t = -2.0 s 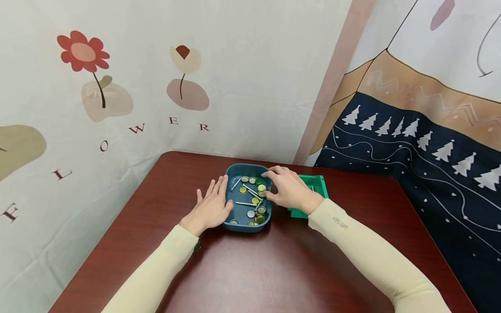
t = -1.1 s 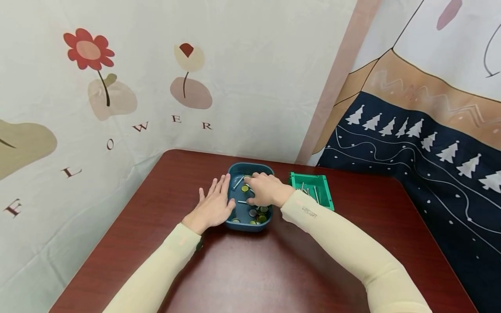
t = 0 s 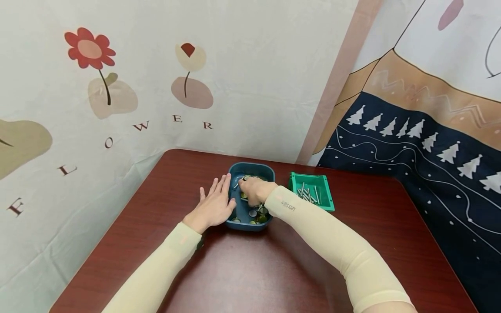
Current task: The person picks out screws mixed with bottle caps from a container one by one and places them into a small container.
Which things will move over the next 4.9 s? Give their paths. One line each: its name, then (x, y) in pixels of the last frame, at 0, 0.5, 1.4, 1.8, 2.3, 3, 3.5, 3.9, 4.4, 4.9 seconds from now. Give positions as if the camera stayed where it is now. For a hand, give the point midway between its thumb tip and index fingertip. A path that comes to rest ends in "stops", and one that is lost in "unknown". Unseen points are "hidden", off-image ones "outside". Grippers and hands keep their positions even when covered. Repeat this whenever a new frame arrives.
long silver screw: hidden hidden (244, 198) (247, 199) (248, 190) (258, 184) (265, 183) (271, 183) (280, 181) (290, 181)
right hand: (235, 192) (239, 200) (238, 199) (240, 198) (241, 188) (253, 187) (259, 185) (264, 184) (272, 182) (282, 182)

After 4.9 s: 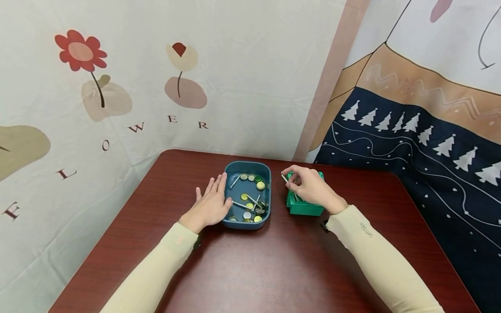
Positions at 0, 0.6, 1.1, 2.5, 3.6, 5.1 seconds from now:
long silver screw: (285, 179) (302, 177) (305, 181) (299, 185) hidden hidden
right hand: (278, 180) (295, 177) (298, 180) (295, 181) (266, 189) (225, 205)

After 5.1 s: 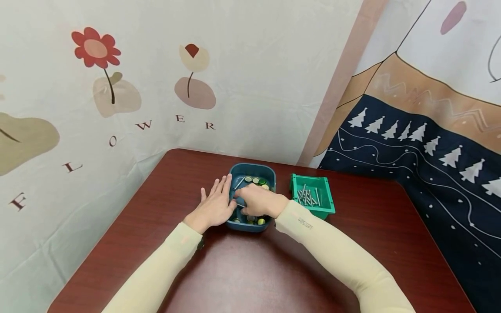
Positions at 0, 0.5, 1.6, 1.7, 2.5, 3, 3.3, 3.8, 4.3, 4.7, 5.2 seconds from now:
long silver screw: (242, 206) (241, 206) (241, 206) (241, 205) (246, 194) (254, 189) (258, 187) (268, 184) (287, 183) (302, 185) (305, 187)
right hand: (229, 206) (231, 206) (231, 205) (231, 206) (236, 195) (245, 191) (249, 189) (259, 187) (279, 185) (293, 185) (298, 187)

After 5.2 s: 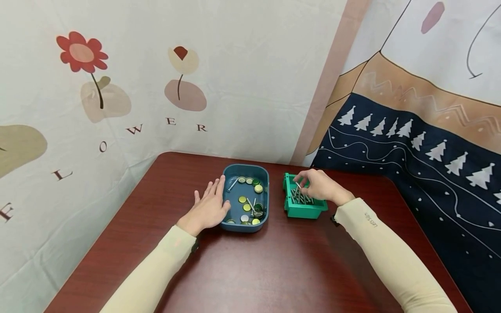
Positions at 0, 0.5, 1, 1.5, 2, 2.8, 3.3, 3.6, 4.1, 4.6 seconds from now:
right hand: (291, 186) (291, 185) (283, 181) (269, 182) (250, 186) (230, 186) (223, 187) (221, 191) (226, 194) (233, 197)

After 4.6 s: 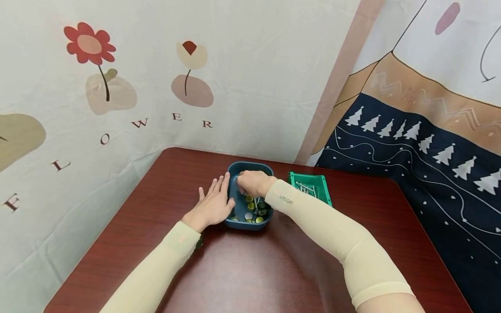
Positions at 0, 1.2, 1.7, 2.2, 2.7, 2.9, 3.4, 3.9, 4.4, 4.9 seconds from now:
long silver screw: (241, 187) (245, 188) (245, 190) (246, 187) (247, 186) (247, 186) (247, 185) (254, 184) (273, 183) (291, 181)
right hand: (237, 194) (236, 190) (235, 192) (236, 187) (235, 188) (236, 188) (237, 188) (245, 186) (264, 185) (283, 183)

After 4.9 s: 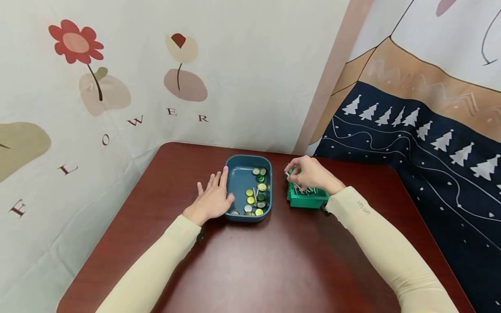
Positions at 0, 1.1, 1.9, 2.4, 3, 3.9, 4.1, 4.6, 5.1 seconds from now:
long silver screw: (288, 175) (301, 179) (300, 182) hidden hidden hidden hidden hidden hidden
right hand: (280, 176) (294, 178) (293, 176) (283, 172) (268, 180) (246, 196) (244, 200) (241, 199) (235, 200)

